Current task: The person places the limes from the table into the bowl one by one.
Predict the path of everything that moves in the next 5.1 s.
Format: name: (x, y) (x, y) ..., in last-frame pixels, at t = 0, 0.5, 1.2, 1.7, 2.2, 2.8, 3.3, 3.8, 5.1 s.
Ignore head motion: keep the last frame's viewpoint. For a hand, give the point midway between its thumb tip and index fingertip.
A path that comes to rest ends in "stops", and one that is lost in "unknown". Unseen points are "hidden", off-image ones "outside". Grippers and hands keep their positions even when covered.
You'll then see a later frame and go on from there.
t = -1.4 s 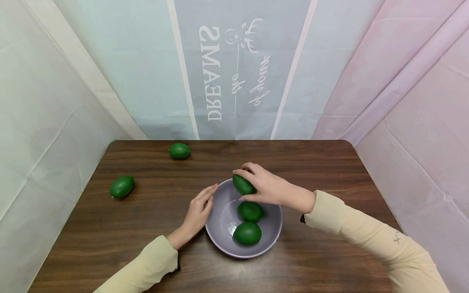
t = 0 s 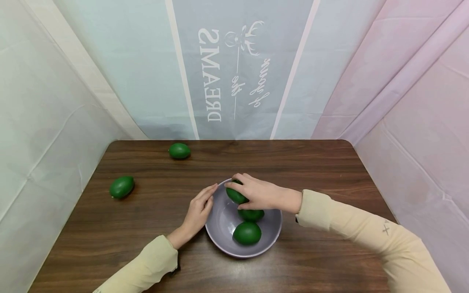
green lime: (237, 192) (236, 196) (233, 202) (231, 205) (230, 206) (233, 201) (238, 200) stops
right hand: (235, 199) (233, 204) (229, 210) (228, 212) (230, 210) (238, 205) (246, 200) (250, 195) (259, 187)

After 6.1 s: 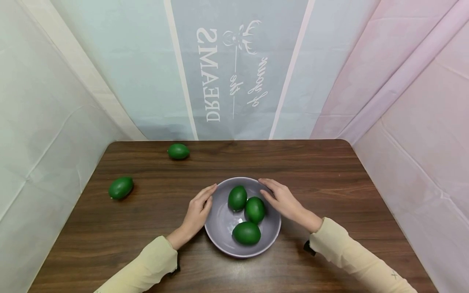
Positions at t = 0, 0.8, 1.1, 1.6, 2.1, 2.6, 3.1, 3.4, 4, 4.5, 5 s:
left hand: (216, 193) (216, 192) (216, 192) (217, 192) (217, 191) (210, 189) (201, 191) (195, 190) (185, 187) (176, 184) (166, 180)

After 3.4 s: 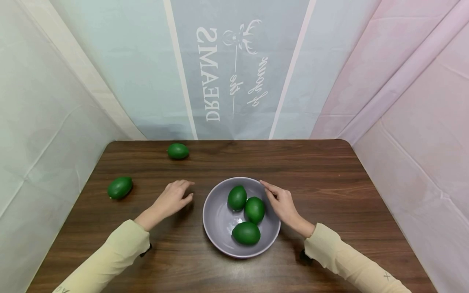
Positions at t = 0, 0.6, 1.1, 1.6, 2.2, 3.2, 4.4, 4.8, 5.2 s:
left hand: (195, 190) (184, 187) (176, 184) (166, 180) (158, 177) (144, 176) (131, 178) (127, 179) (125, 181)

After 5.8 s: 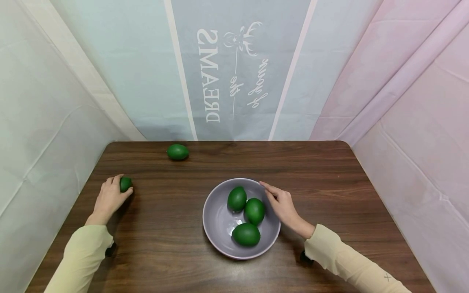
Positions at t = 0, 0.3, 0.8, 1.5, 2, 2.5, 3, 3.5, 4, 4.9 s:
green lime: (121, 188) (121, 188) (122, 187) (127, 187) (133, 185) (136, 184) (142, 183) (148, 183) (152, 181) (160, 183)
left hand: (126, 182) (126, 183) (125, 183) (131, 183) (137, 181) (140, 181) (147, 179) (153, 178) (158, 179) (166, 180)

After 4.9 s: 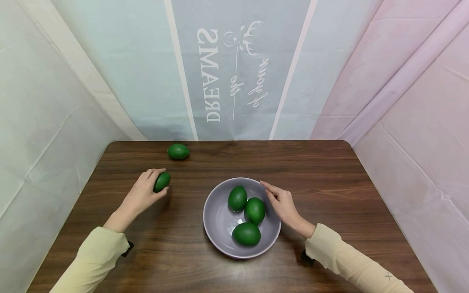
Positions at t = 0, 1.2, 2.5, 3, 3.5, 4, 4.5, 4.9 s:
green lime: (160, 182) (173, 184) (186, 190) (192, 193) (199, 195) (204, 197) (211, 200) (216, 203)
left hand: (167, 180) (179, 182) (194, 188) (200, 191) (207, 195) (213, 196) (220, 198) (224, 203)

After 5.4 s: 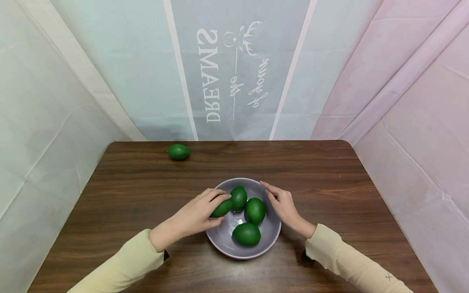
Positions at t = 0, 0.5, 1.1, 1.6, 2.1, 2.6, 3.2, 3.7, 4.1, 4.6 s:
green lime: (221, 208) (225, 212) (229, 217) (229, 220) (227, 221) stops
left hand: (229, 209) (234, 213) (238, 219) (239, 222) (239, 221) (237, 222) (235, 219) (232, 211) (228, 206) (221, 199)

